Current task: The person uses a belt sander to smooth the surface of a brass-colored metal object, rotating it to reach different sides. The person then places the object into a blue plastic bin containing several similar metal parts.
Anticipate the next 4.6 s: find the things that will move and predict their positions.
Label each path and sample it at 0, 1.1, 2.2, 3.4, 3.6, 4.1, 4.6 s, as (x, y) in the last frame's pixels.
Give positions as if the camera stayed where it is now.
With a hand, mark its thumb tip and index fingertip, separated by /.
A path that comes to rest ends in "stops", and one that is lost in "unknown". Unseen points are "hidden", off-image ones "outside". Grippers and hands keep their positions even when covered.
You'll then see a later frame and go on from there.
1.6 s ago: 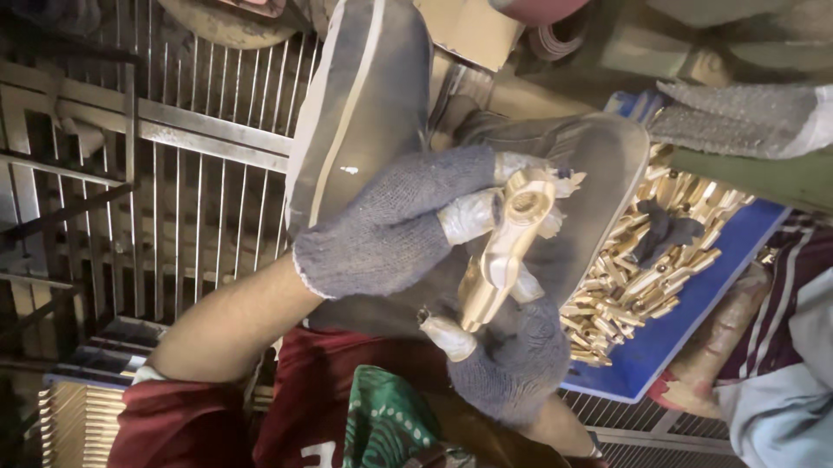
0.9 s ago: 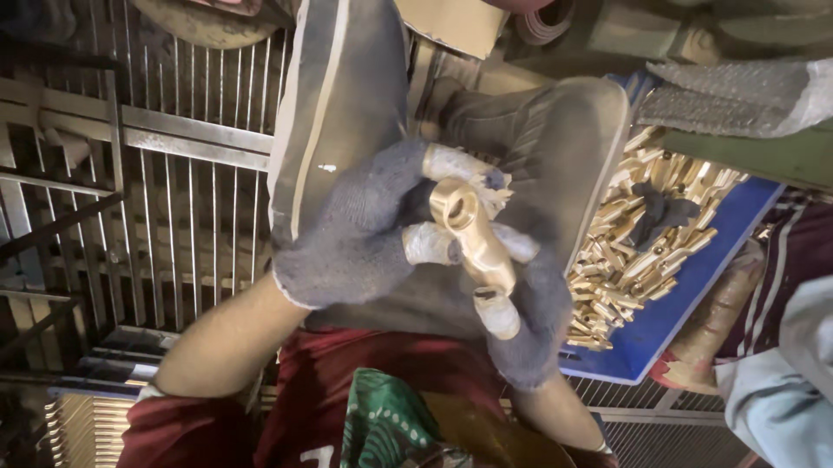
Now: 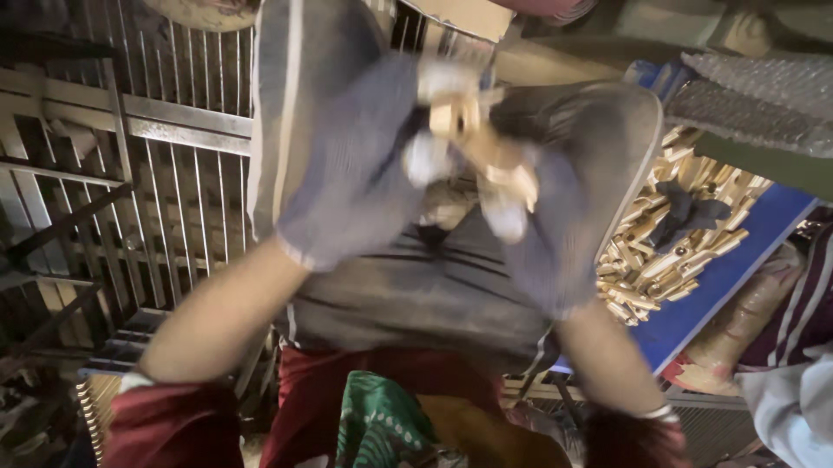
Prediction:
brass lever part: (484, 147) (468, 49) (480, 331) (512, 44) (497, 40) (500, 35) (509, 53)
left hand: (466, 140)/(467, 86) outside (461, 336)/(493, 267) (437, 24)/(450, 31) (435, 6)/(445, 28) (420, 24)/(444, 7) (425, 23)/(445, 3)
right hand: (484, 188)/(501, 149) (456, 97)/(446, 88) (474, 393)/(496, 305) (547, 39)/(565, 20) (529, 13)/(533, 15) (549, 19)/(554, 3) (574, 25)/(578, 8)

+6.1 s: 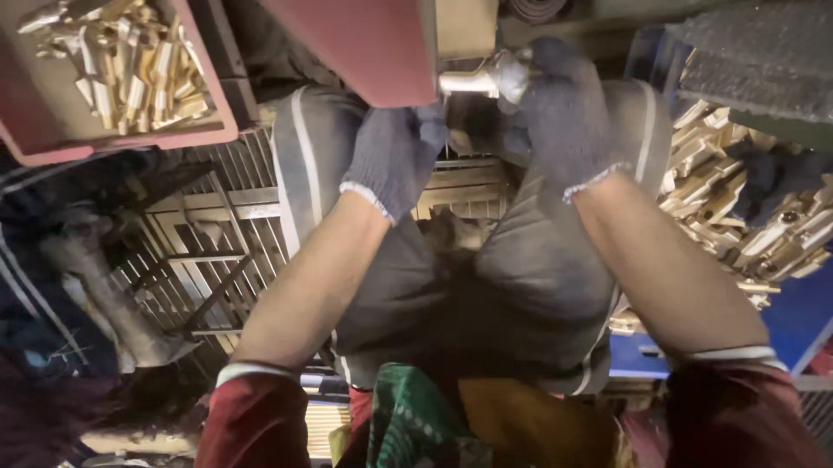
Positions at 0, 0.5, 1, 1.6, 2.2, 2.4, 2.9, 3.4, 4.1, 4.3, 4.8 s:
brass lever part: (469, 83) (471, 90) (461, 119) (472, 89) (462, 105) (463, 141) (499, 209) (453, 102) (450, 381) (451, 377) (470, 329)
left hand: (417, 115)/(418, 98) (414, 117)/(418, 87) (411, 131)/(418, 96) (405, 91)/(419, 84) (409, 121)/(415, 106) (406, 146)/(425, 142) (420, 201)/(435, 175) (404, 122)/(407, 104) (421, 312)/(453, 299) (431, 316)/(462, 284) (458, 305)/(485, 283)
right hand: (500, 69)/(505, 72) (507, 87)/(512, 68) (480, 103)/(492, 74) (503, 100)/(494, 80) (509, 87)/(518, 68) (499, 150)/(512, 128) (505, 225)/(540, 178) (489, 91)/(502, 63) (418, 442)/(434, 401) (412, 445)/(433, 397) (449, 355)/(451, 319)

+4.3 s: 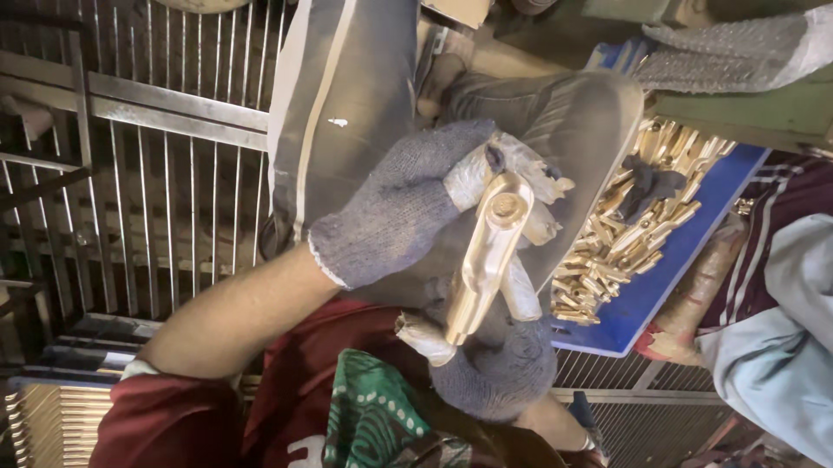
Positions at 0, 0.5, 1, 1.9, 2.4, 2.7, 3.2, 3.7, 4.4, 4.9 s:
brass lever part: (487, 257) (499, 217) (502, 11) (481, 80) outside (475, 14) (468, 6) outside hidden hidden
left hand: (491, 183)/(518, 159) (508, 182)/(533, 166) outside/(495, 2) (484, 57)/(484, 52) outside outside outside outside outside (375, 65)/(385, 46)
right hand: (415, 337)/(449, 285) (460, 248)/(467, 211) (463, 44)/(459, 12) (449, 117)/(462, 78) (444, 37)/(433, 7) (461, 38)/(437, 30) (452, 17)/(441, 26) (379, 111)/(388, 92) (356, 55)/(364, 65) (596, 149)/(597, 134)

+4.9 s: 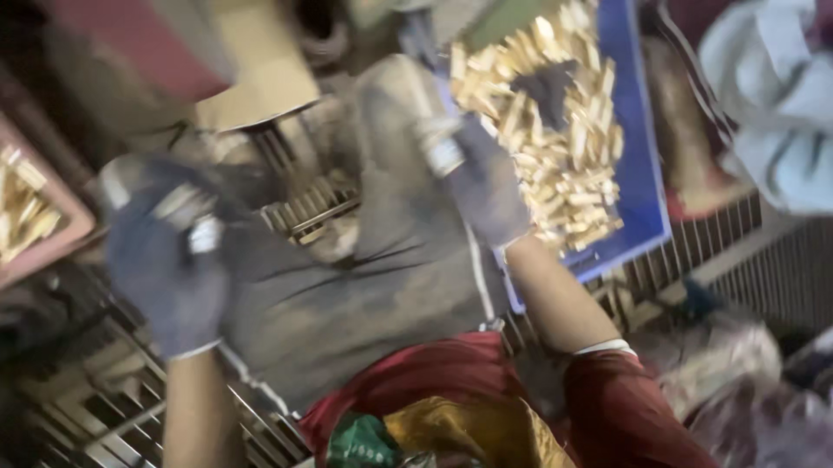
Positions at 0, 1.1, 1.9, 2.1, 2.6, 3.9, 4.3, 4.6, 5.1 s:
brass lever part: hidden (572, 201) (257, 159) (250, 122) (246, 122) (352, 334) (354, 286) (327, 248) (269, 128)
left hand: (208, 219)/(202, 204) (323, 220)/(326, 202) (227, 169)/(198, 136) (208, 100)/(180, 84) (199, 84)/(194, 91) (275, 339)/(319, 282) (290, 329)/(298, 269) (288, 269)/(260, 217) (215, 96)/(206, 91)
right hand: (441, 154)/(434, 140) (591, 205)/(586, 185) (299, 182)/(287, 158) (277, 142)/(261, 141) (270, 152)/(262, 159) (378, 393)/(393, 316) (400, 301)/(405, 249) (355, 255)/(350, 211) (288, 145)/(275, 153)

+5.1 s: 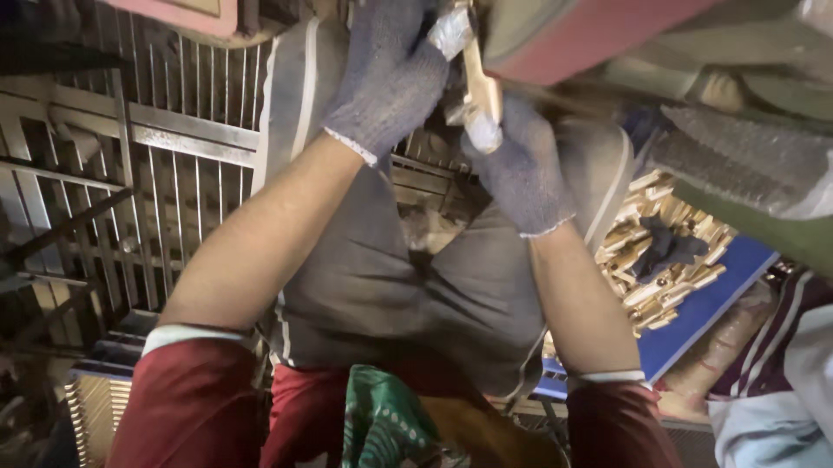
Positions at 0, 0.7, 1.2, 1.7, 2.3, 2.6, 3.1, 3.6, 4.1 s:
brass lever part: (478, 81) (476, 75) (464, 217) (489, 250) (533, 86) (505, 85) (506, 80) (517, 87) (502, 86)
left hand: (460, 20)/(449, 8) (461, 18)/(442, 10) (456, 147)/(459, 126) (470, 245)/(483, 194) (472, 59)/(478, 71) (462, 55)/(471, 68) (456, 51)/(470, 56) (443, 66)/(462, 59) (439, 72)/(456, 43)
right hand: (486, 108)/(461, 105) (471, 114)/(454, 121) (462, 268)/(452, 226) (479, 284)/(500, 250) (547, 96)/(573, 69) (533, 97)/(548, 70) (541, 69)/(549, 56) (541, 78)/(554, 58) (522, 91)/(536, 53)

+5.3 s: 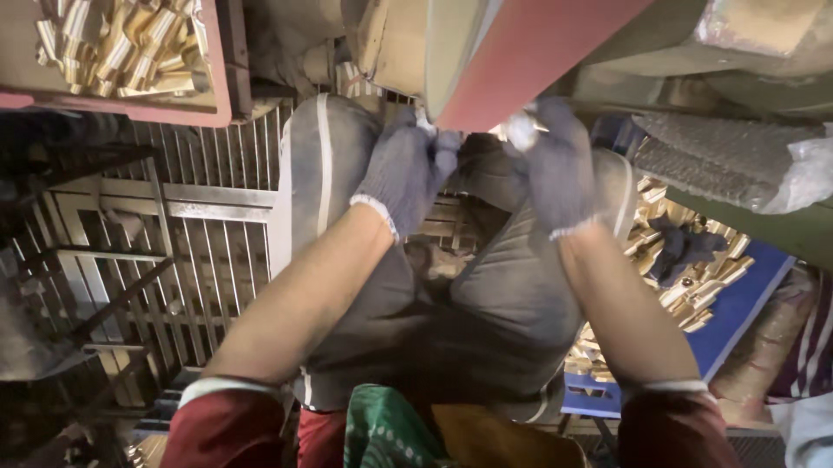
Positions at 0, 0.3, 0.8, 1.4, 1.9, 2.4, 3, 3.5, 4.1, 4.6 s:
brass lever part: (489, 130) (487, 132) (487, 130) (482, 130) (472, 142) (468, 131) (477, 183) (517, 310) (477, 133) (474, 350)
left hand: (438, 136)/(443, 109) (439, 133)/(445, 110) (429, 136)/(440, 111) (429, 136)/(435, 105) (418, 151)/(426, 113) (418, 132)/(427, 102) (414, 164)/(428, 167) (425, 290)/(460, 257) (422, 128)/(436, 121) (423, 312)/(460, 277)
right hand: (514, 117)/(516, 109) (515, 122)/(514, 120) (516, 132)/(517, 121) (509, 110)/(506, 99) (516, 128)/(514, 102) (491, 113)/(491, 98) (512, 191)/(508, 172) (531, 326)/(560, 283) (505, 113)/(505, 101) (485, 397)/(492, 320)

